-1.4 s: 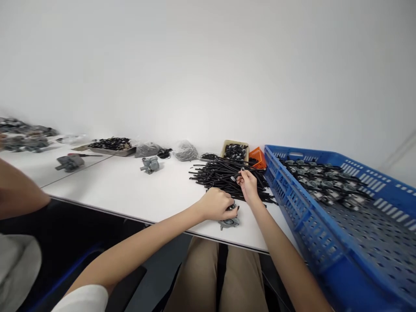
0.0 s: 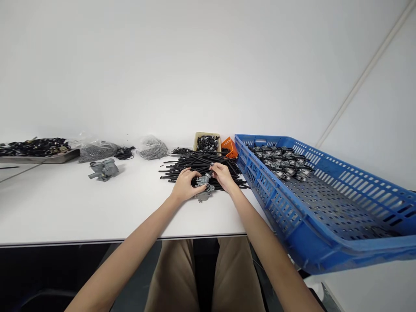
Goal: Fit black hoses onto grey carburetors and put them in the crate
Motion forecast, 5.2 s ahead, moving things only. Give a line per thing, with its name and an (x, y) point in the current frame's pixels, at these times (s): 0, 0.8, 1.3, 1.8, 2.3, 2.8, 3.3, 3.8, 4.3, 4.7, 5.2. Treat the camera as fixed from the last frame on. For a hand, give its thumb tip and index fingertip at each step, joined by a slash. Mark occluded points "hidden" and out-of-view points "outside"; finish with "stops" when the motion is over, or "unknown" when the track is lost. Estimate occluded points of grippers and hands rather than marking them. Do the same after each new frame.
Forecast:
right hand: (210, 165)/(211, 170) (210, 171)/(211, 168) (210, 171)/(213, 168) (209, 175)/(211, 168) stops

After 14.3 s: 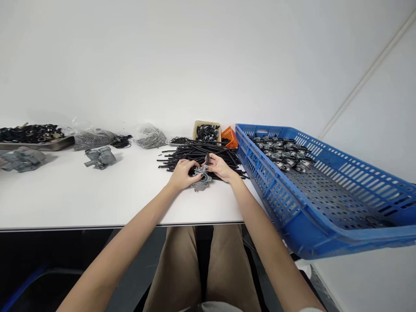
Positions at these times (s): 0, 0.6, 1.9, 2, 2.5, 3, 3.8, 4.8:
right hand: (204, 169)/(207, 160) (206, 168)/(205, 158) (207, 161)/(212, 159) (207, 162)/(212, 159) (207, 161)/(209, 158) (205, 162)/(208, 159) stops

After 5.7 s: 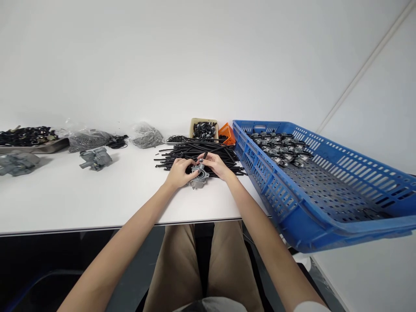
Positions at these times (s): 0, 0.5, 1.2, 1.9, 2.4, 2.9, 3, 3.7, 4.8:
grey carburetor: (199, 176) (199, 176) (198, 177) (200, 174) (197, 172) stops
black carburetor cap with slide: (203, 158) (203, 159) (202, 159) (204, 151) (197, 149) (191, 147) (191, 148) (194, 151) (195, 152)
black rubber hose: hidden hidden hidden hidden (245, 135) (266, 178) (252, 186) (243, 203) (240, 203)
left hand: (198, 170)/(196, 167) (197, 171)/(196, 167) (198, 172)/(195, 168) (197, 161)/(206, 163) (194, 159)/(204, 161) (188, 157)/(195, 159) stops
right hand: (199, 161)/(199, 158) (201, 163)/(200, 158) (199, 163)/(199, 159) (205, 151)/(201, 149) (238, 141)/(245, 134) (238, 165)/(236, 154) (224, 174)/(221, 166) (220, 181)/(214, 190) (209, 185)/(207, 196)

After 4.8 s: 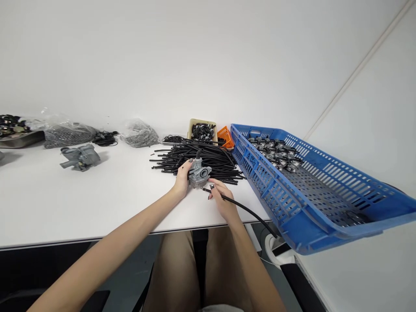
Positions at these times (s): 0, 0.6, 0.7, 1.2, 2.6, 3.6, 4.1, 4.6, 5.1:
black carburetor cap with slide: (198, 154) (196, 151) (196, 152) (190, 149) (196, 152) (197, 152) (204, 157) (200, 155) (197, 153)
black rubber hose: (244, 207) (242, 214) (241, 214) (237, 223) (244, 214) (243, 216) (246, 220) (245, 220) (241, 226)
right hand: (212, 189)/(211, 200) (209, 190)/(209, 201) (210, 189)/(209, 200) (206, 191)/(206, 198) (214, 185)/(205, 188) (211, 188)/(204, 182) stops

